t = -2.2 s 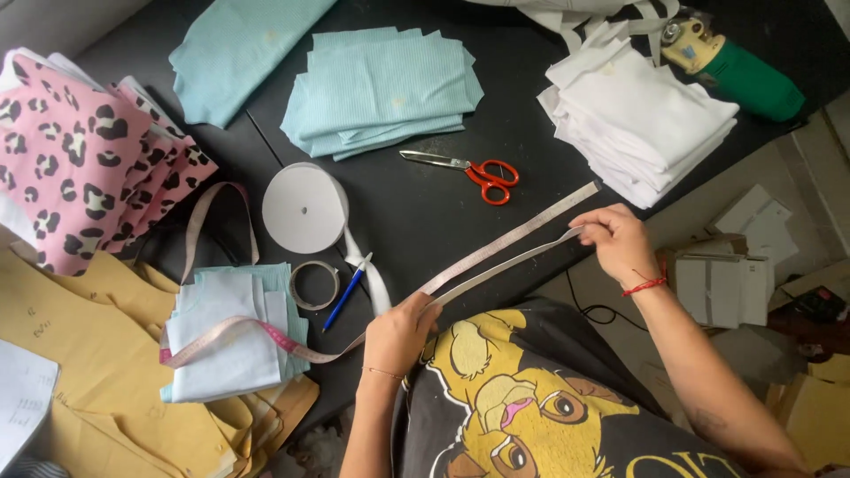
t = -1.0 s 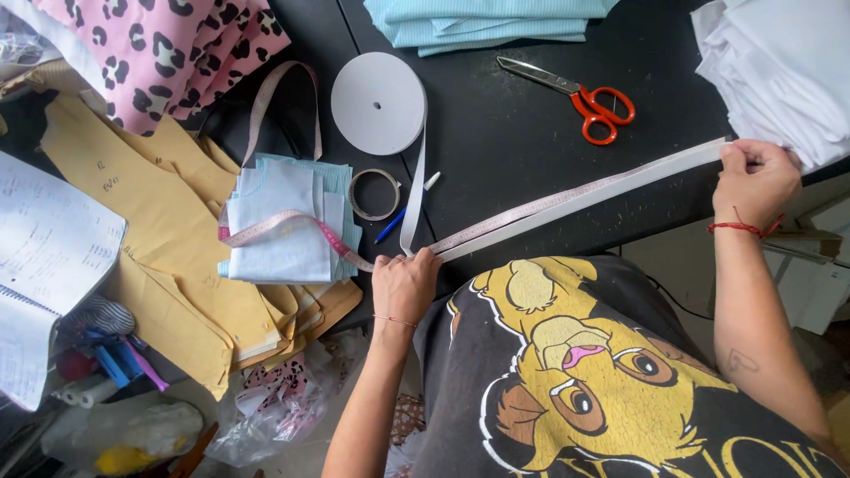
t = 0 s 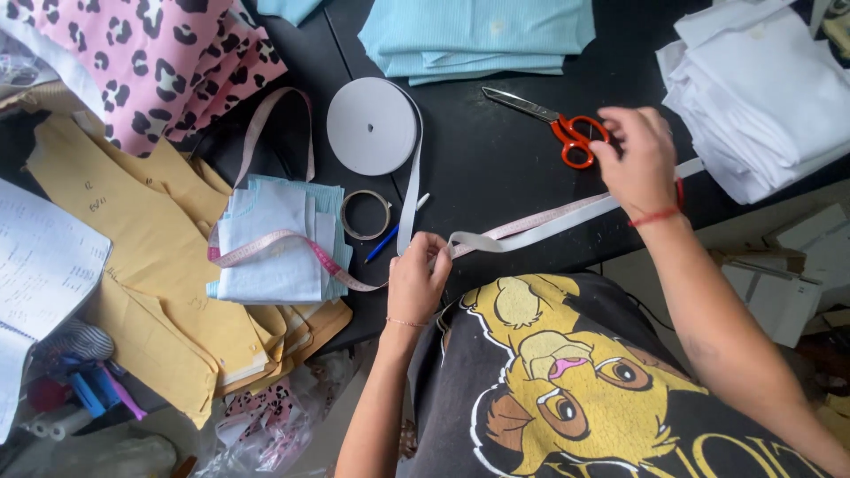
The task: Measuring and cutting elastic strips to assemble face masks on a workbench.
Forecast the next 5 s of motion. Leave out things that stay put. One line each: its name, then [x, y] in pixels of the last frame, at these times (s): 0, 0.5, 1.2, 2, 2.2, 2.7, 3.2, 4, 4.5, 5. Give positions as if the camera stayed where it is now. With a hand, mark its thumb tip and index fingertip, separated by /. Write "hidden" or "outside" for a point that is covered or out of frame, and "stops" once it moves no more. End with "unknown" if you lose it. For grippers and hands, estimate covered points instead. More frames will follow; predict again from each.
red-handled scissors: [560, 125] [559, 169] [504, 201] [647, 89] [636, 79] stops
white elastic strip: [564, 223] [546, 196] [578, 176] [553, 177] [556, 179] [626, 164] [810, 89] [592, 70] hidden hidden
light blue striped fabric piece: [478, 21] [478, 21] [478, 21] [478, 21] [483, 8] outside [545, 147] [548, 155] [546, 146] [561, 135]
left hand: [446, 253]/[443, 253] [454, 178]/[454, 181] [466, 171]/[438, 169] [475, 91]/[479, 58] [486, 64]/[485, 38] [510, 43]/[498, 43] [512, 135]/[507, 105] [542, 205]/[536, 201] [531, 183]/[541, 180] [528, 164]/[548, 129]
right hand: [608, 138]/[617, 113] [565, 207]/[565, 194] [514, 254]/[508, 233] [623, 159]/[622, 125] [535, 187]/[536, 160] [641, 188]/[652, 179] outside [639, 89]/[651, 76] [637, 171]/[631, 167] [620, 172]/[604, 217]

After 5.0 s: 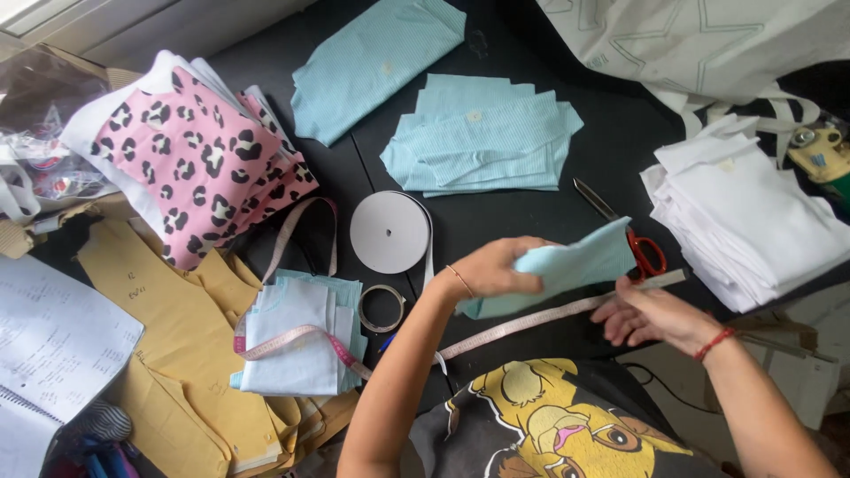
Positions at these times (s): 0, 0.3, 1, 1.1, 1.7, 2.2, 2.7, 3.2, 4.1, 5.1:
white elastic strip: hidden hidden hidden hidden hidden [474, 341] [500, 373] [559, 340] [566, 310] [563, 308]
light blue striped fabric piece: [555, 268] [492, 179] [371, 57] [375, 63] [358, 206] stops
left hand: [528, 279]/[546, 246] [446, 212]/[473, 169] [372, 251]/[371, 234] [391, 277]/[395, 270] [417, 254]/[411, 258] [469, 362]/[456, 344] [497, 361]/[495, 370] [458, 357]/[444, 361] [454, 357]/[446, 366] [437, 364]/[435, 371]
right hand: [613, 281]/[602, 318] [573, 174]/[547, 153] [424, 51]/[433, 34] [444, 47]/[461, 29] [515, 300]/[501, 283] [474, 378]/[474, 350] [510, 390]/[520, 386] [674, 346]/[672, 353] [687, 273]/[688, 269] [690, 269]/[693, 266]

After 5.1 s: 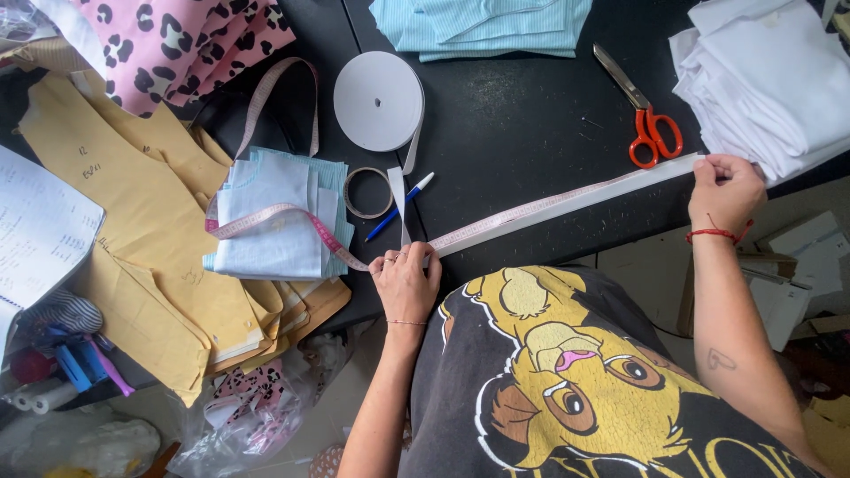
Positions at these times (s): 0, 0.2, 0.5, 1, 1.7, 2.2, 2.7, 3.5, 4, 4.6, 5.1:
red-handled scissors: [644, 113] [644, 113] [650, 109] [628, 160] [531, 190] [531, 195] [664, 98] [662, 77] stops
white elastic strip: [564, 206] [570, 204] [572, 208] [567, 153] [573, 143] [560, 137] [560, 137] [544, 128] outside outside hidden
light blue striped fabric piece: [481, 19] [481, 19] [481, 19] [481, 19] [481, 19] [481, 19] [481, 19] outside outside outside outside
left hand: [431, 252]/[428, 259] [434, 254]/[432, 258] [457, 226]/[453, 226] [467, 147]/[468, 148] [484, 147]/[457, 151] [486, 160]/[458, 160] [471, 113]/[467, 108] outside [485, 59]/[493, 13] [495, 52]/[505, 16] outside
right hand: [704, 164]/[708, 159] [703, 163]/[709, 158] [642, 146]/[668, 113] [618, 191]/[612, 183] [521, 240]/[513, 213] [516, 249]/[525, 220] [658, 142]/[665, 130] [525, 144]/[534, 141] outside outside [555, 28]/outside

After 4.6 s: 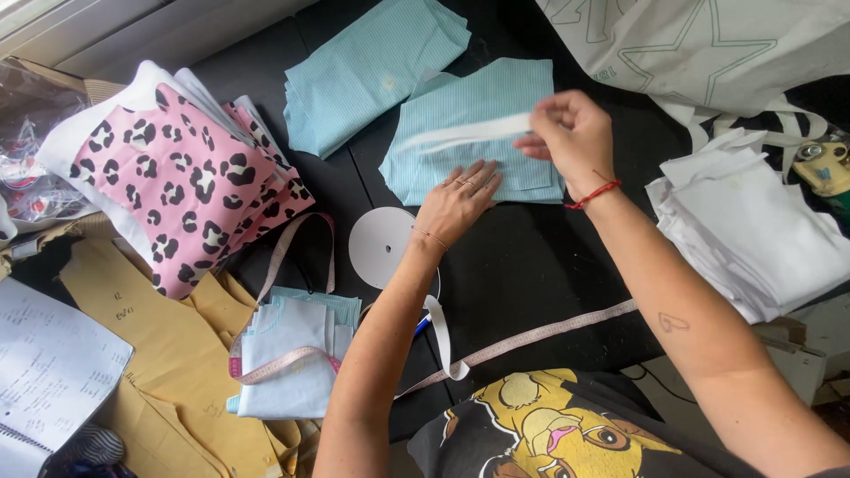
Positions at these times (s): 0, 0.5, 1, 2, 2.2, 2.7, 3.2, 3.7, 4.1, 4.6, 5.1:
light blue striped fabric piece: [471, 133] [485, 140] [532, 239] [391, 28] [382, 49] [380, 62] [380, 59] [367, 88] stops
light blue striped fabric piece: hidden hidden [499, 149] [499, 149] [499, 149] [499, 149] [499, 149] [493, 142] [520, 142] [495, 165] [495, 165]
left hand: [493, 200]/[500, 175] [495, 176]/[501, 170] [531, 236]/[544, 213] [374, 45]/[380, 33] [359, 69]/[366, 79] [447, 168]/[444, 146] [408, 111]/[407, 97] [444, 119]/[441, 95] [454, 145]/[442, 126] [423, 227]/[416, 205] [424, 304]/[431, 297]
right hand: [533, 116]/[537, 110] [544, 191]/[533, 145] [567, 215]/[554, 203] [579, 169]/[563, 154] [566, 189]/[555, 174] [543, 190]/[538, 170] [539, 188]/[534, 173] [540, 160]/[535, 152] [579, 88]/[572, 76] [529, 178]/[530, 169] [433, 351]/[445, 317]

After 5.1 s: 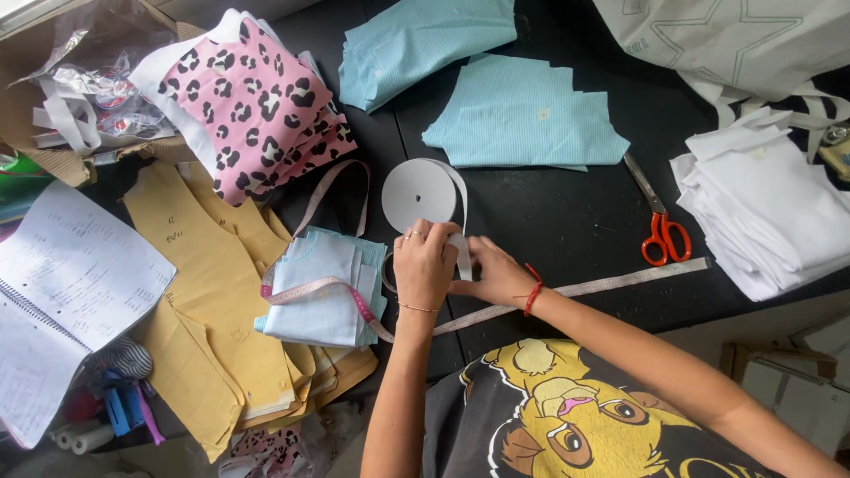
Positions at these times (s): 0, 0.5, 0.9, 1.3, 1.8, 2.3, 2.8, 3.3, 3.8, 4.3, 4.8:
red-handled scissors: [659, 215] [659, 215] [659, 215] [659, 215] [659, 215] [659, 215] [659, 215] [656, 213] [581, 314] [543, 285] [563, 292]
roll of white elastic: [418, 198] [440, 203] [426, 199] [417, 196] stops
white elastic strip: hidden [486, 313] [571, 312] [596, 290] [591, 294] [584, 292] [584, 296] [587, 294] [606, 263] [607, 263] [579, 258]
left hand: [447, 243]/[454, 234] [497, 317]/[504, 307] [510, 340]/[496, 336] [500, 324]/[493, 323] [478, 323]/[468, 328] [462, 321]/[456, 323] [453, 328]/[451, 331] [496, 285]/[495, 282] [509, 236]/[507, 237] [517, 250]/[500, 249] [463, 278]/[453, 268]
right hand: [450, 290]/[464, 263] [535, 303]/[528, 309] [661, 302]/[651, 297] [713, 267]/[717, 263] [714, 263]/[712, 261] [713, 263]/[714, 260] [712, 262]/[712, 260] [654, 244]/[676, 219] [602, 335]/[578, 337] [546, 322]/[534, 300] [566, 330]/[566, 300]

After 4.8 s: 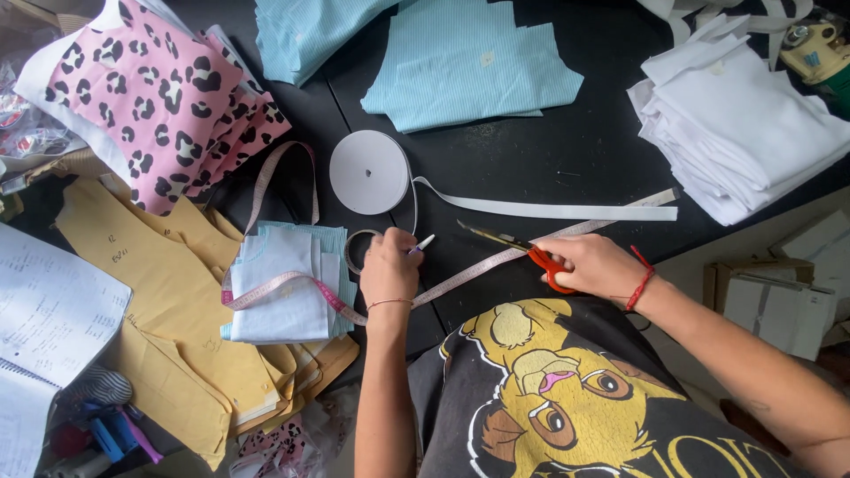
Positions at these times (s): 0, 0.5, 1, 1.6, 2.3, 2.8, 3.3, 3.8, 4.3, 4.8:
white elastic strip: [545, 211] [541, 210] [549, 192] [659, 111] [511, 144] hidden hidden hidden hidden hidden
light blue striped fabric piece: [473, 78] [479, 81] [503, 69] [531, 146] [520, 177] [529, 150] outside outside stops
light blue striped fabric piece: [452, 17] [452, 17] [452, 17] [452, 17] [452, 17] [452, 17] [452, 17] [453, 24] [473, 22] [486, 8]
left hand: [428, 251]/[416, 242] [444, 92]/[432, 72] [468, 81]/[460, 69] [492, 180]/[474, 146] [531, 224]/[533, 227] [490, 174]/[474, 150] outside [473, 103]/[480, 86] [478, 107]/[492, 67] [449, 84]/[476, 38]
right hand: [539, 287]/[537, 257] [532, 227]/[530, 212] [568, 216]/[572, 207] [686, 140]/[713, 82] [572, 131]/[571, 119] [594, 120]/[603, 106] [594, 110]/[593, 90] [562, 122]/[562, 98] [567, 131]/[566, 108] [553, 123]/[574, 74]

